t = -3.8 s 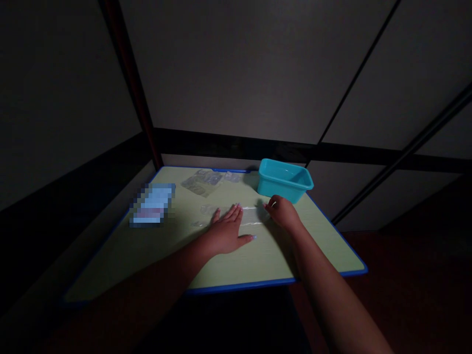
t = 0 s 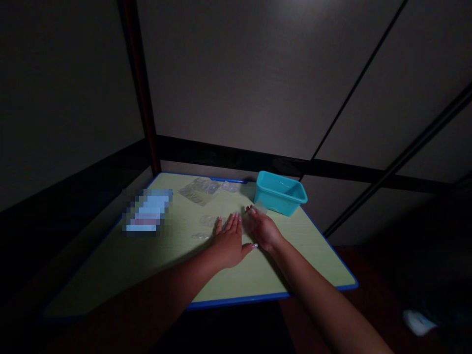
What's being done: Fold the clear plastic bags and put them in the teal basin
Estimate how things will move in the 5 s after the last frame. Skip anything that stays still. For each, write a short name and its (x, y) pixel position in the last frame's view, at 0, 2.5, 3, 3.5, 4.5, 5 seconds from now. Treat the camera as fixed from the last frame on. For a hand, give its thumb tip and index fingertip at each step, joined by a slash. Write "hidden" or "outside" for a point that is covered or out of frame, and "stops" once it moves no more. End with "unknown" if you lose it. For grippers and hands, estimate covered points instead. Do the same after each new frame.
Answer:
clear plastic bag: (245, 224) (244, 222) (235, 227) (231, 221) (229, 223) (229, 226)
left hand: (255, 244)/(243, 221) (251, 256)/(244, 225) (235, 202)/(240, 211) (231, 198)/(239, 211) (234, 204)/(233, 213) (237, 210)/(237, 214)
right hand: (251, 208)/(249, 208) (243, 223)/(246, 225) unknown

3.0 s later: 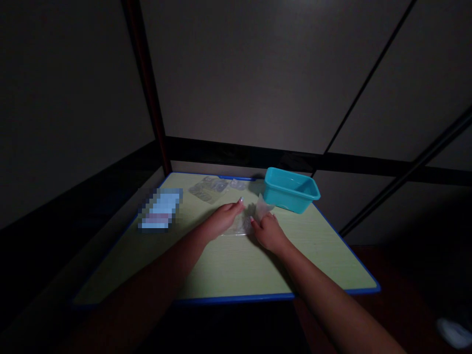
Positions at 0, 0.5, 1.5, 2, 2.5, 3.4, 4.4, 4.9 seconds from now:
clear plastic bag: (243, 224) (240, 219) (238, 220) (237, 223) (237, 222) (231, 222) (229, 224) (227, 225)
left hand: (243, 199)/(248, 209) (239, 195)/(247, 208) (242, 202)/(242, 211) (245, 208)/(245, 211) (240, 205)/(238, 214) (230, 207)/(225, 216) (223, 217)/(222, 219) (221, 220)/(220, 219)

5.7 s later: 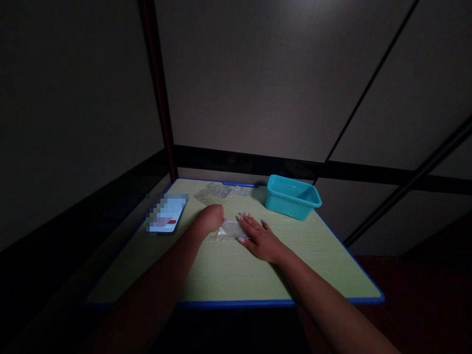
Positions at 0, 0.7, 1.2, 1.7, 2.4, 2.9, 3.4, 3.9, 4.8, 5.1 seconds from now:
clear plastic bag: (231, 230) (248, 238) (249, 233) (244, 230) (242, 231) (235, 231) (229, 230) (228, 230) (229, 229) (242, 227)
left hand: (221, 220)/(222, 220) (243, 238)/(247, 218) (245, 232)/(244, 215) (249, 241)/(241, 214) (247, 239)/(239, 215) (232, 233)/(227, 208) (215, 242)/(220, 214) (214, 243)/(220, 214) (224, 234)/(223, 202) (247, 240)/(242, 211)
right hand: (241, 241)/(239, 218) (250, 249)/(247, 219) (259, 234)/(252, 215) (251, 236)/(247, 217) (251, 237)/(245, 219) (251, 240)/(241, 230) (244, 252)/(233, 240) (244, 251)/(233, 240) (244, 254)/(234, 231) (243, 253)/(233, 232)

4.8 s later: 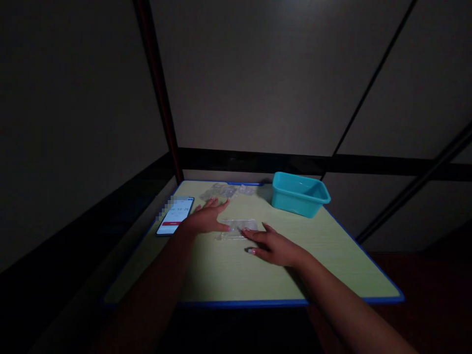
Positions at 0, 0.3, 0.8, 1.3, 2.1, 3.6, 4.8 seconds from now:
clear plastic bag: (236, 229) (249, 226) (243, 229) (244, 233) (240, 227) (242, 230) (242, 231)
left hand: (231, 234)/(229, 202) (255, 239)/(248, 210) (246, 226)/(239, 212) (261, 233)/(256, 215) (234, 229)/(232, 215) (243, 237)/(240, 219) (259, 242)/(247, 221)
right hand: (252, 254)/(241, 231) (251, 253)/(240, 232) (245, 238)/(244, 215) (245, 242)/(243, 218) (244, 238)/(246, 214) (244, 242)/(242, 222) (252, 237)/(246, 221)

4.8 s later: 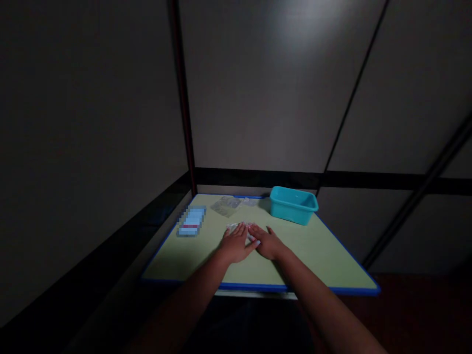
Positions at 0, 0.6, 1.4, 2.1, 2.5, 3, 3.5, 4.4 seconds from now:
left hand: (257, 242)/(248, 227) (255, 250)/(256, 235) (248, 242)/(246, 229) (242, 229)/(238, 215) (242, 225)/(242, 218) (236, 214)/(243, 221) (243, 223)/(253, 233) (245, 225)/(250, 227)
right hand: (252, 239)/(247, 227) (261, 208)/(256, 211) (249, 229)/(253, 226) (246, 226)/(249, 227) (246, 220)/(248, 224) (249, 219)/(250, 221) stops

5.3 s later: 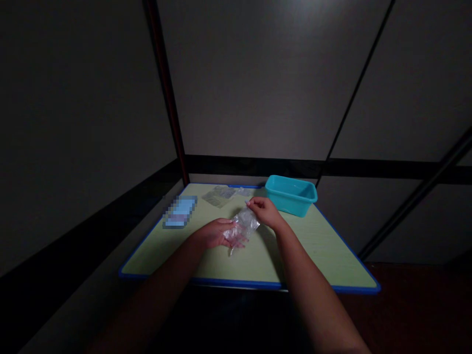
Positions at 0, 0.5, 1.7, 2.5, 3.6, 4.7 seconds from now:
clear plastic bag: (240, 229) (242, 229) (242, 228) (241, 231) (232, 233) (254, 194)
teal plastic basin: (291, 195) (291, 195) (287, 193) (272, 200) stops
left hand: (238, 224)/(243, 228) (240, 227)/(244, 229) (274, 180)/(269, 183) (251, 189)/(248, 188) (243, 223)/(246, 224) (251, 191)/(249, 194)
right hand: (245, 203)/(251, 211) (246, 203)/(251, 211) (241, 210)/(244, 210) (241, 208)/(243, 212) (239, 207)/(242, 213) (274, 178)/(272, 186)

